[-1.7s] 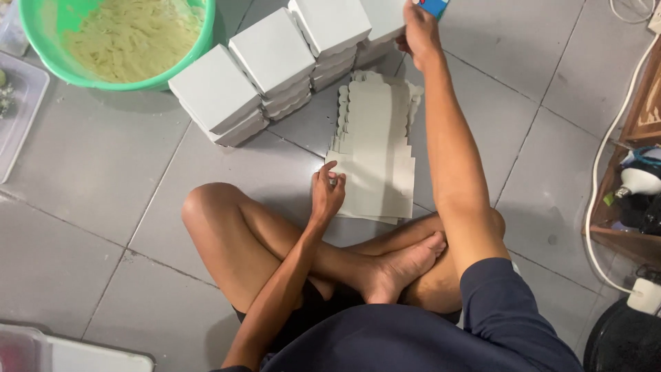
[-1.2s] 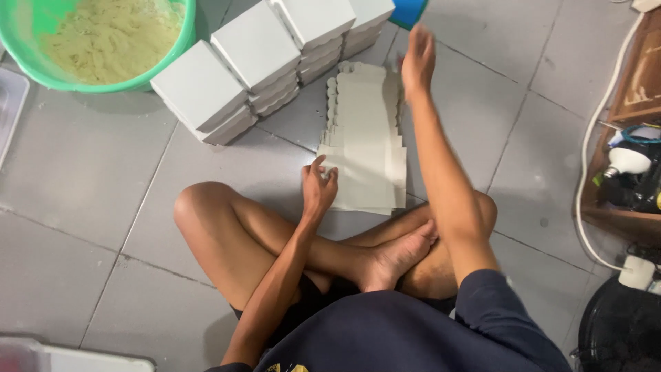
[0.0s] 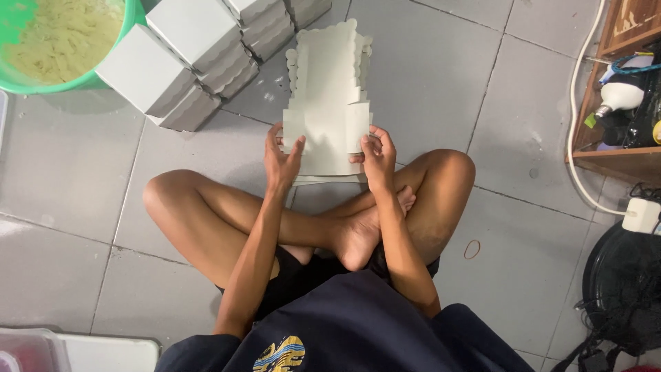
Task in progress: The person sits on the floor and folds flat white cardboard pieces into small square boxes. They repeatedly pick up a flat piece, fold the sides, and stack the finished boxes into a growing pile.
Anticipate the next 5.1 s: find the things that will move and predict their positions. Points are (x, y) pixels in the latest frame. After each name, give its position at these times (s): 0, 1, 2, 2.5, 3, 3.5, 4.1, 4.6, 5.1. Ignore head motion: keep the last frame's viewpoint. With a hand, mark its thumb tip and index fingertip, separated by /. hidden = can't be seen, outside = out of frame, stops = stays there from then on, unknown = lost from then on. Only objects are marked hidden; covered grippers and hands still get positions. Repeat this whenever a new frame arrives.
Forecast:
scalloped white cardboard box blank: (327, 105) (315, 107) (322, 100) (320, 101) (311, 102) (311, 99) (315, 95) stops
left hand: (300, 138)/(279, 125) (278, 137)/(274, 140) (325, 156)/(322, 145) (336, 165)/(334, 146) (327, 153)/(327, 145) (327, 151)/(326, 140) (329, 153)/(333, 146) (330, 154)/(333, 144) (333, 157)/(332, 144)
right hand: (367, 139)/(371, 130) (342, 147)/(353, 140) (330, 157)/(339, 139) (339, 151)/(338, 144) (348, 148)/(359, 146) (336, 143)/(336, 151) (339, 143)/(338, 155) (340, 142)/(339, 155) (334, 147)/(337, 156)

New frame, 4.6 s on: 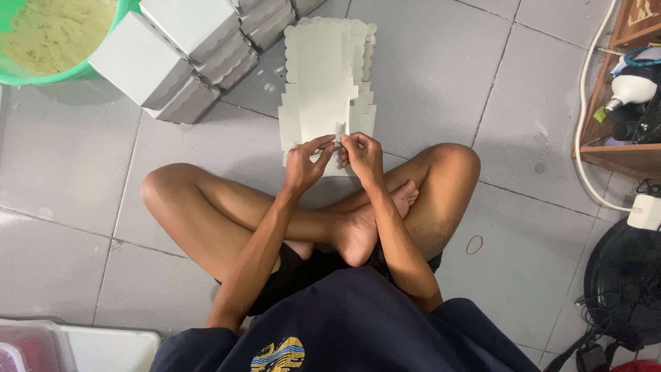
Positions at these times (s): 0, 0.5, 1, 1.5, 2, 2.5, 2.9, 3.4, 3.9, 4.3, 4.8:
scalloped white cardboard box blank: (317, 90) (319, 92) (314, 94) (315, 100) (305, 134) (276, 148) (284, 149) (289, 147) (288, 151) (289, 153) (307, 127)
left hand: (332, 148)/(335, 138) (335, 152)/(334, 138) (336, 153)/(336, 137) (329, 156)/(334, 136) (342, 174)/(346, 173) (312, 135)/(314, 128) (323, 141)/(328, 137) (327, 144)/(331, 136) (328, 148)/(336, 139) (338, 161)/(337, 143) (333, 165)/(343, 171)
right hand: (342, 136)/(341, 149) (336, 141)/(339, 150) (338, 138)/(338, 143) (344, 146)/(347, 129) (377, 140)/(360, 133) (323, 151)/(331, 144) (337, 140)/(337, 141) (342, 138)/(339, 139) (334, 141)/(338, 147) (341, 136)/(342, 150) (363, 125)/(358, 112)

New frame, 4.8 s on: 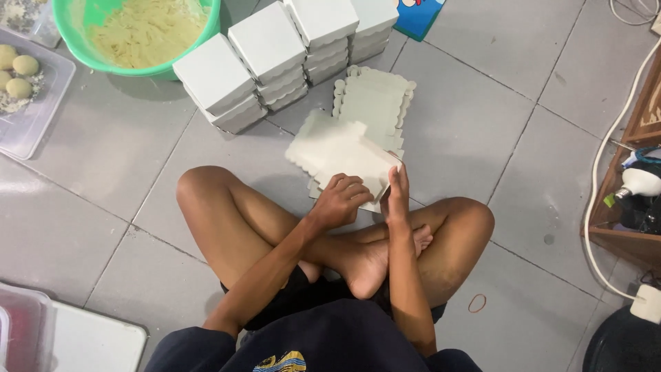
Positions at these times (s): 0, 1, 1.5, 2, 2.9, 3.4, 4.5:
scalloped white cardboard box blank: (344, 155) (358, 154) (355, 163) (351, 159) (362, 161) (340, 157) (339, 156)
left hand: (361, 193)/(369, 200) (327, 176)/(314, 133) (335, 158)/(334, 159) (323, 156)/(327, 153) (377, 195)/(373, 181) (350, 171)/(349, 173) (357, 176)/(357, 173)
right hand: (395, 163)/(391, 151) (373, 172)/(385, 160) (375, 178)/(379, 159) (375, 176)/(367, 167) (386, 176)/(381, 171) (357, 175)/(364, 169) (367, 175)/(365, 183)

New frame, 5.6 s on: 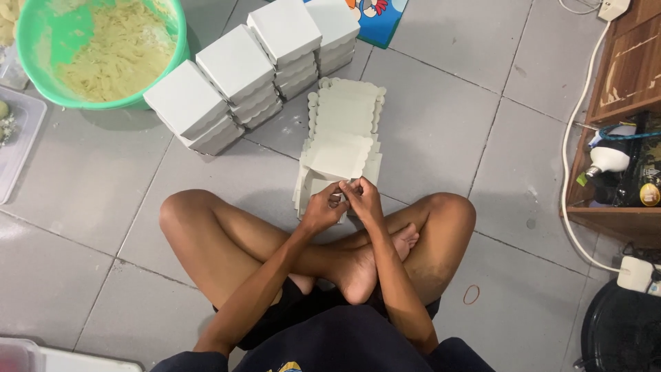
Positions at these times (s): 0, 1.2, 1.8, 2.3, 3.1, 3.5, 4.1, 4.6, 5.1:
scalloped white cardboard box blank: (333, 170) (334, 191) (330, 174) (320, 171) (323, 172) (322, 171) (323, 186) (323, 200) (351, 239)
left hand: (347, 204)/(345, 184) (306, 177)/(318, 182) (350, 196)/(345, 192) (336, 183)/(333, 185) (335, 182)/(341, 176) (337, 184)/(342, 177) (346, 188)/(336, 174) (294, 163)/(296, 149) (349, 183)/(344, 167)
right hand: (340, 183)/(348, 191) (354, 174)/(362, 166) (354, 174)/(356, 183) (342, 177)/(344, 182) (341, 180)/(341, 183) (335, 183)/(343, 187) (371, 166)/(347, 187) (344, 199)/(347, 181) (353, 181)/(347, 170)

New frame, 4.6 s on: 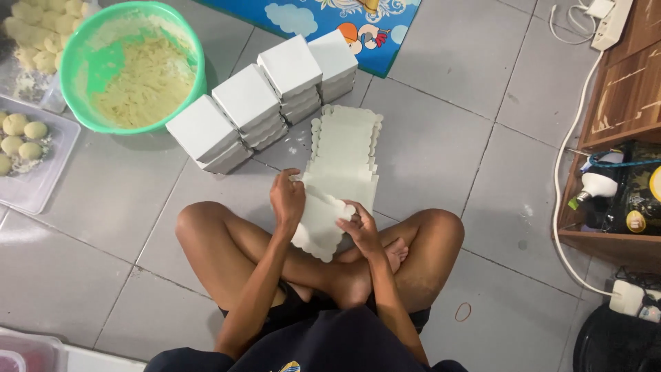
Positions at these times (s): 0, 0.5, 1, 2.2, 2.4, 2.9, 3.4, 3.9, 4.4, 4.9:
scalloped white cardboard box blank: (320, 219) (341, 257) (325, 237) (339, 194) (339, 193) (331, 188) (327, 186) (326, 188) (324, 197) (327, 199)
left hand: (296, 185)/(298, 172) (341, 207)/(337, 193) (302, 209)/(299, 203) (308, 187)/(324, 176) (309, 188)/(318, 175) (347, 197)/(344, 195) (345, 195)/(344, 197) (342, 200)/(343, 200) (346, 205)/(347, 205) (349, 211)/(346, 211)
right hand: (339, 219)/(343, 202) (342, 206)/(338, 197) (351, 213)/(356, 206) (366, 188)/(356, 183) (367, 185)/(357, 184) (354, 193)/(348, 189) (348, 198)/(355, 192) (349, 204)/(349, 205) (351, 202)/(354, 205) (350, 208)/(352, 211)

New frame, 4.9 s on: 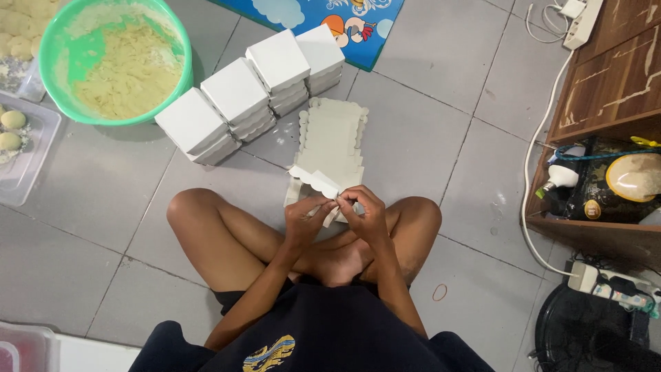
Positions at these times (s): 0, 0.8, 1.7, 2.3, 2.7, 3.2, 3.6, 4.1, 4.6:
scalloped white cardboard box blank: (315, 189) (316, 190) (338, 230) (323, 197) (319, 195) (326, 172) (317, 180) (315, 178) (309, 176)
left hand: (336, 201)/(333, 200) (334, 201)/(336, 204) (329, 204)/(332, 203) (331, 201)/(337, 201) (343, 215)/(342, 215) (307, 205)/(314, 208) (328, 233)/(325, 227) (320, 215)/(316, 219) (321, 210)/(318, 216)
right hand: (337, 198)/(338, 200) (338, 203)/(339, 203) (337, 206)/(341, 203) (339, 201)/(346, 192) (371, 189)/(365, 178) (353, 199)/(360, 190) (332, 212)/(332, 212) (325, 209)/(325, 215) (320, 211)/(319, 215)

